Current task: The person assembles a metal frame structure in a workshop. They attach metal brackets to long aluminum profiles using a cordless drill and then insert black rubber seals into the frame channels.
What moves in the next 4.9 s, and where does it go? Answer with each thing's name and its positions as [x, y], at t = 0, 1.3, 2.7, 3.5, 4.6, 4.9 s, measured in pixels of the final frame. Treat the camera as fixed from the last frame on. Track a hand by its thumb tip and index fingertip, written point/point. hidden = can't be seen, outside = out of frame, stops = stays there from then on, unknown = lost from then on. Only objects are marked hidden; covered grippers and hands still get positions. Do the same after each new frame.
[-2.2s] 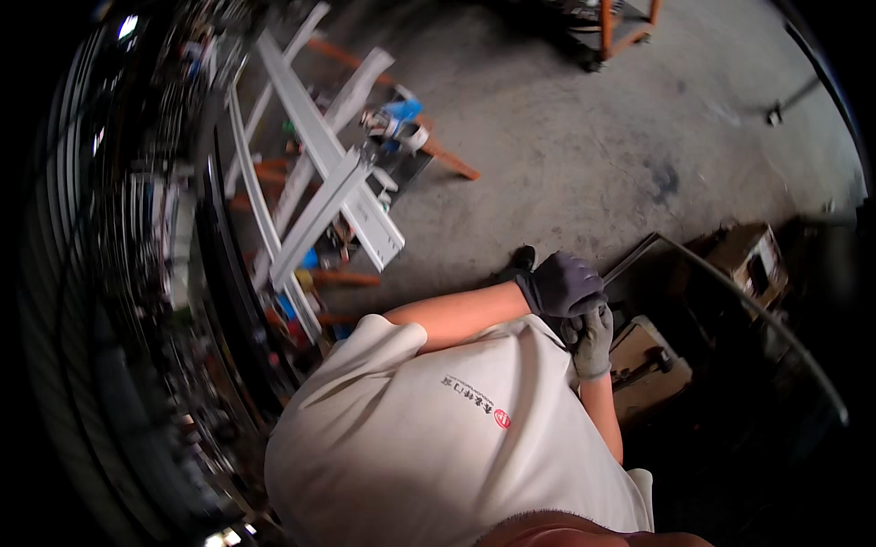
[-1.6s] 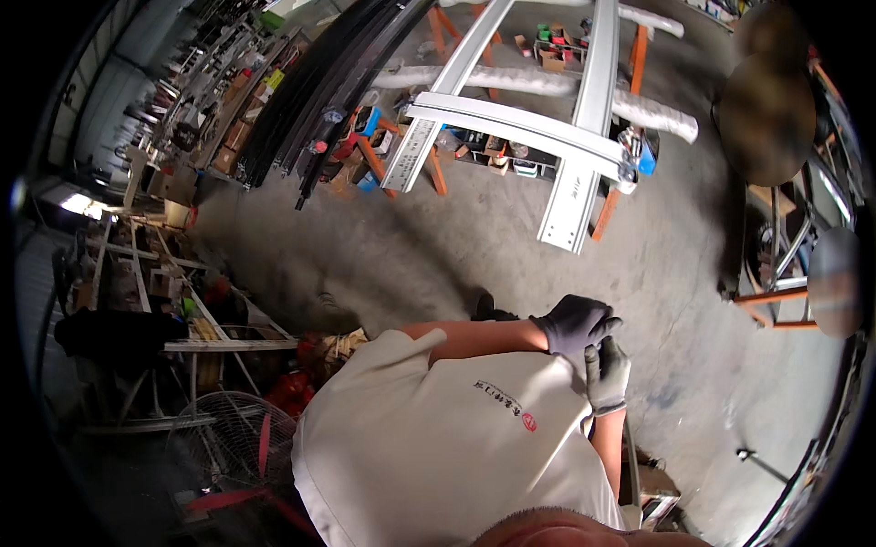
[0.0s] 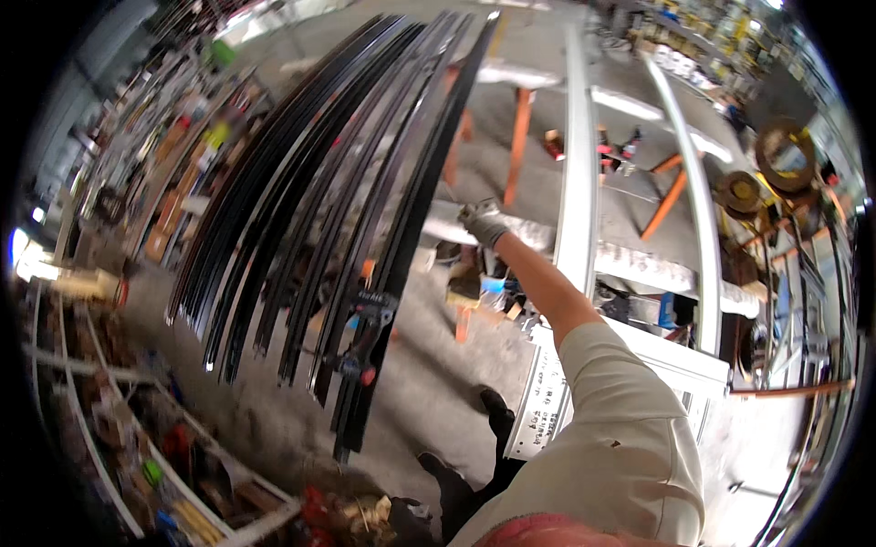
small metal bracket: hidden outside [457, 518] [460, 517] [501, 536] [517, 538]
yellow and black screwdriver: [472, 212] outside [461, 495] [472, 496] [522, 502] [527, 518]
left hand: [397, 494]/[408, 498] outside/[419, 543] [452, 527]/[460, 508] [454, 523]/[464, 507] [497, 542]/[507, 529] [516, 544]/[525, 531]
right hand: [468, 225]/[463, 216] outside [474, 518]/[474, 509] [482, 513]/[481, 504] [513, 525]/[515, 518] [532, 536]/[531, 531]

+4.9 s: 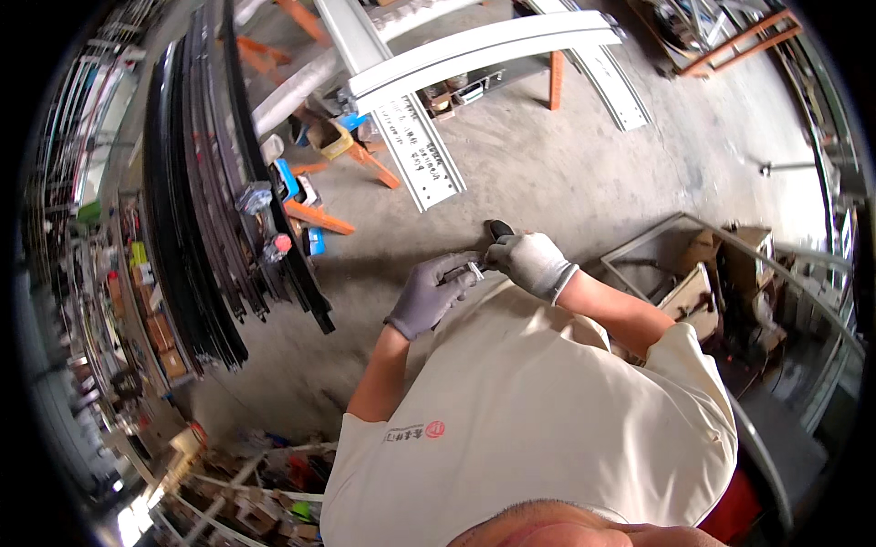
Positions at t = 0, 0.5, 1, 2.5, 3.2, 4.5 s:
small metal bracket: [469, 272] [514, 254] [603, 250] [458, 222] [458, 207] [447, 197]
yellow and black screwdriver: [495, 257] [591, 266] [686, 307] [669, 284] stops
left hand: [471, 277]/[476, 261] [516, 255]/[518, 241] [600, 259]/[597, 251] [395, 203]/[381, 195] [430, 183]/[415, 171] [418, 176]/[413, 173]
right hand: [494, 263]/[491, 260] [596, 264]/[599, 264] [683, 307]/[680, 310] [460, 231]/[461, 231] [457, 213]/[458, 210] [448, 208]/[449, 204]

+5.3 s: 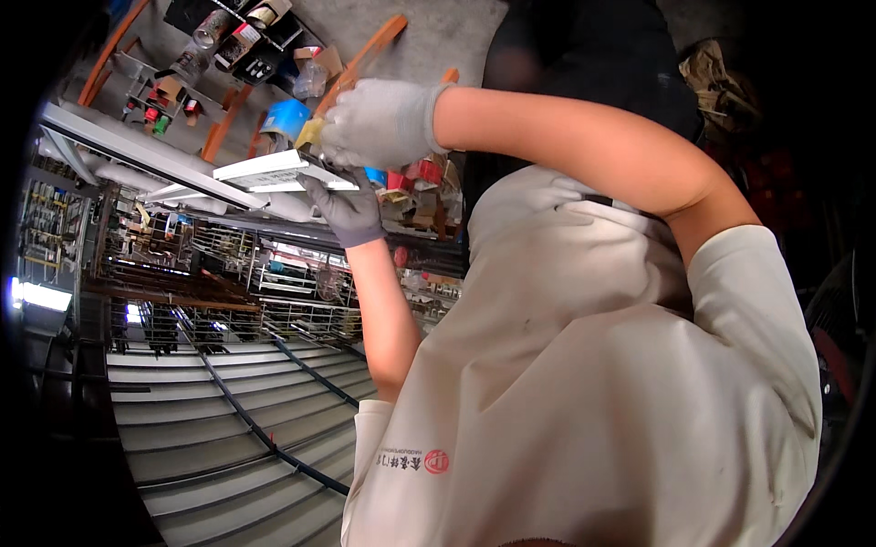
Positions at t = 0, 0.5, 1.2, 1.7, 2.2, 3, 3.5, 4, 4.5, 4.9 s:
small metal bracket: [312, 155] [311, 153] [315, 157] [326, 151] [337, 144] [346, 117] [361, 94] [360, 97] [359, 100] [363, 94]
left hand: [299, 178]/[312, 154] [300, 180]/[308, 156] [301, 184]/[310, 156] [307, 178]/[316, 153] [315, 167]/[319, 141] [322, 140]/[314, 108] [335, 134]/[329, 98] [334, 112]/[332, 81] [273, 93]/[279, 94] [283, 83]/[275, 75]
right hand: [350, 154]/[355, 144] [348, 157]/[352, 146] [348, 163]/[352, 147] [342, 166]/[348, 149] [340, 156]/[341, 132] [348, 136]/[361, 113] [361, 107]/[370, 91] [364, 99]/[362, 81] [354, 110]/[353, 91] [354, 105]/[353, 81]

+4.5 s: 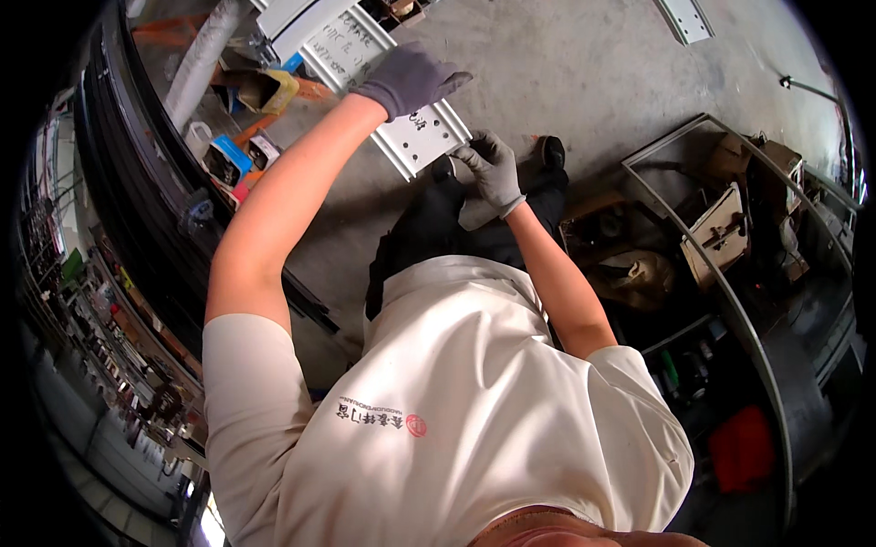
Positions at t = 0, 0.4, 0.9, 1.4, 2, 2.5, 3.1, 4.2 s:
left hand: [465, 81]/[439, 74] [454, 80]/[456, 71] [457, 80]/[457, 71] [458, 82]/[449, 70] [437, 106]/[439, 88] [432, 118]/[443, 95] [426, 116]/[436, 89] [405, 149]/[400, 114]
right hand: [458, 149]/[459, 139] [458, 146]/[463, 135] [455, 141]/[460, 130] [457, 145]/[459, 132] [458, 142]/[460, 132] [454, 150]/[454, 133] [453, 150]/[452, 140] [516, 160]/[522, 137]

